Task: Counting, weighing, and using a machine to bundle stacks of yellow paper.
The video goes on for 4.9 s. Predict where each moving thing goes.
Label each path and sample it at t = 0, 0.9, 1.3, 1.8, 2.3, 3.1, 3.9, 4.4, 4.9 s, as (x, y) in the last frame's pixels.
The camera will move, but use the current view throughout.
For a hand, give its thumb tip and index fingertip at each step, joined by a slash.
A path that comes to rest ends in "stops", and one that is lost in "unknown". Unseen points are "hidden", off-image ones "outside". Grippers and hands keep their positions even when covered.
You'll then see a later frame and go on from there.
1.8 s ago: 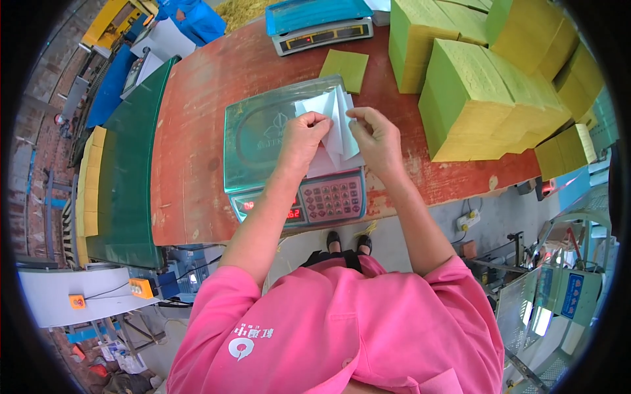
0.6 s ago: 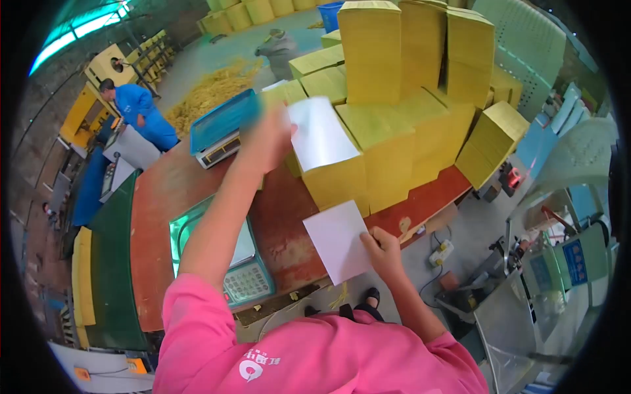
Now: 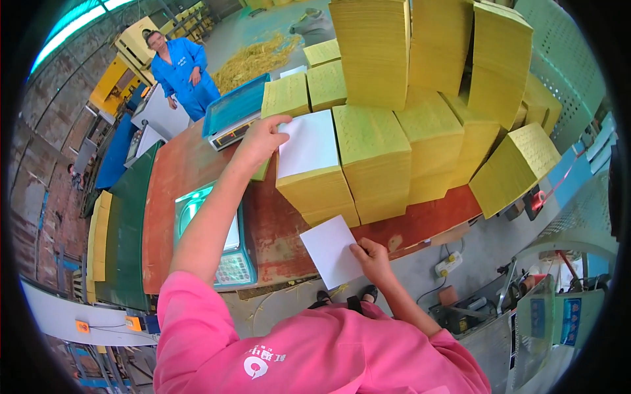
stack of yellow paper: (315, 185) (317, 184) (319, 198) (324, 256) (423, 358) (466, 385) (465, 387) stops
white paper sheet: (308, 144) (313, 150) (309, 175) (310, 256) (409, 357) hidden hidden hidden hidden
white paper sheet: (324, 253) (331, 256) (369, 268) (353, 281) (433, 388) outside hidden hidden hidden
left hand: (287, 139)/(290, 122) (319, 128)/(316, 114) (318, 152)/(317, 135) (308, 238)/(323, 212) (421, 355)/(440, 328) (474, 369)/(484, 358) (476, 369)/(477, 360) (475, 368)/(471, 364) (479, 380)/(474, 375)

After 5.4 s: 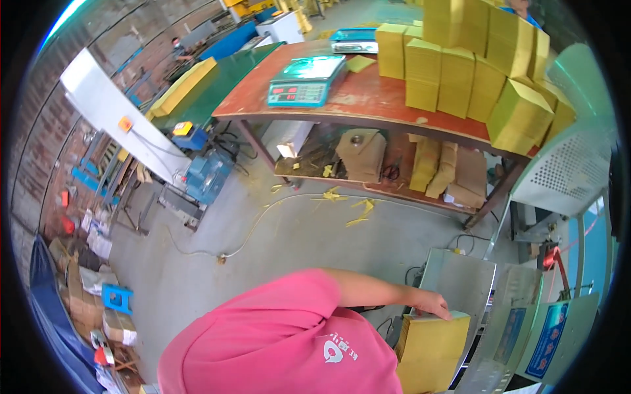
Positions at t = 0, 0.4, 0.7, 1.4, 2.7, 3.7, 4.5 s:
stack of yellow paper: (432, 353) (433, 351) (433, 350) (426, 357) (447, 372) (457, 369) (433, 360)
left hand: (450, 320)/(445, 317) (451, 318)/(444, 315) (450, 319)/(445, 315) (448, 324)/(442, 320) (437, 336)/(461, 335) (437, 331)/(460, 328) (455, 322)/(447, 317)
right hand: (458, 345)/(456, 334) (456, 347)/(454, 335) (456, 346)/(453, 334) (444, 370)/(442, 356) outside (446, 380)/(471, 385) (424, 393)/outside

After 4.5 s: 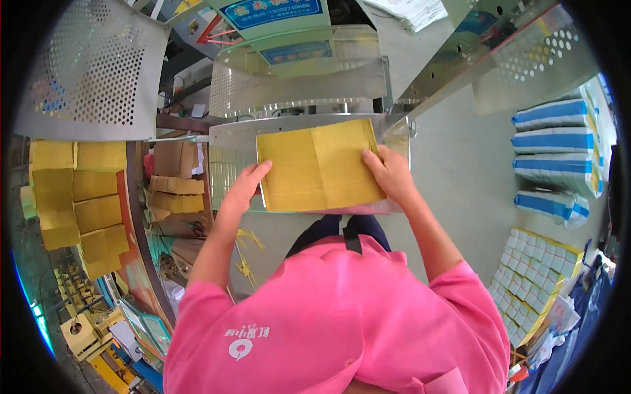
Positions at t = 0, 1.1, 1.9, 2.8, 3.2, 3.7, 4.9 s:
stack of yellow paper: (319, 165) (313, 145) (312, 105) (320, 105) (315, 105) (296, 151) (482, 318)
left hand: (266, 166)/(272, 167) (260, 140)/(283, 134) (269, 107)/(276, 95) (265, 107)/(280, 101) (262, 102)/(277, 97) (243, 149)/(251, 149) (489, 284)/(487, 282)
right hand: (367, 154)/(375, 161) (380, 138)/(371, 125) (373, 100)/(365, 93) (357, 99)/(348, 96) (353, 94)/(350, 76) (360, 152)/(366, 158) (482, 320)/(483, 308)

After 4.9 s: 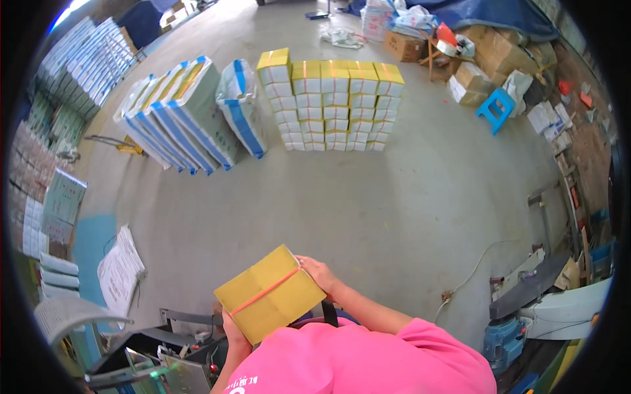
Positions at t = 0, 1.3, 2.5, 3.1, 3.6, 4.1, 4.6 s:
stack of yellow paper: (270, 294) (311, 60) (303, 58) (305, 62) (305, 62) hidden hidden
left hand: (227, 301)/(238, 292) (296, 83)/(301, 83) (290, 75)/(295, 79) (298, 137)/(294, 152) (315, 251)/(319, 257) (330, 322)/(332, 320) (374, 375)/(372, 369)
right hand: (301, 261)/(292, 259) (313, 53)/(310, 59) (302, 55)/(298, 62) (317, 51)/(314, 54) (303, 166)/(304, 169) (286, 193)/(283, 193) (262, 374)/(265, 370)

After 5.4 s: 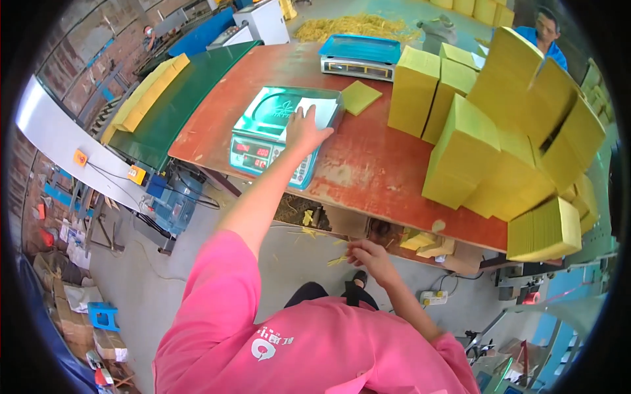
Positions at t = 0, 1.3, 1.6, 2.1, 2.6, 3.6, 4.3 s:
white paper sheet: hidden (313, 114) (311, 112) (309, 108) (308, 109) (326, 94) (510, 38)
white paper sheet: hidden (317, 116) (317, 117) (316, 115) (318, 116) (372, 157) (453, 207)
left hand: (327, 126)/(312, 107) (309, 120)/(310, 123) (307, 122)/(306, 123) (312, 122)/(311, 114) (312, 122)/(310, 116) (316, 99)/(325, 92) (501, 17)/(501, 12)
right hand: (357, 249)/(351, 246) (323, 117)/(321, 112) (322, 118)/(322, 111) (321, 118)/(322, 111) (322, 118)/(324, 111) (390, 161)/(397, 171) (472, 211)/(473, 211)

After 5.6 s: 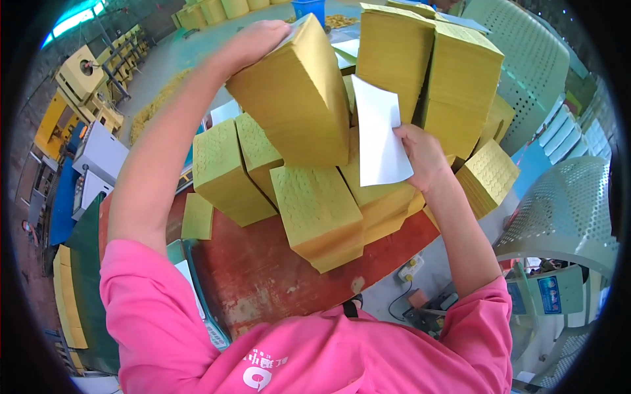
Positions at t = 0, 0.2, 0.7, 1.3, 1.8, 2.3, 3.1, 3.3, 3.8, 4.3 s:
stack of yellow paper: (296, 94) (288, 96) (283, 98) (281, 104) (278, 100) (243, 102) (389, 281) (423, 342) (468, 368) (464, 367)
white paper sheet: (286, 37) (276, 41) hidden hidden hidden (188, 81) hidden hidden hidden hidden
white paper sheet: (381, 133) (368, 135) (361, 137) (361, 140) (351, 130) (308, 97) (450, 367) (440, 393) outside (485, 393)
left hand: (287, 28)/(284, 37) (272, 31)/(270, 41) (259, 38)/(269, 39) (268, 29)/(281, 30) (239, 46)/(248, 57) (201, 83)/(213, 80) (336, 277)/(341, 263) (405, 325)/(414, 311) (461, 356)/(466, 352) (463, 353)/(464, 343)
right hand: (396, 131)/(381, 132) (380, 125)/(369, 129) (362, 125)/(352, 125) (361, 127)/(352, 126) (361, 120)/(351, 118) (326, 94)/(317, 89) (467, 366)/(467, 348) outside/(455, 382) outside/(488, 393) (489, 392)/(488, 384)

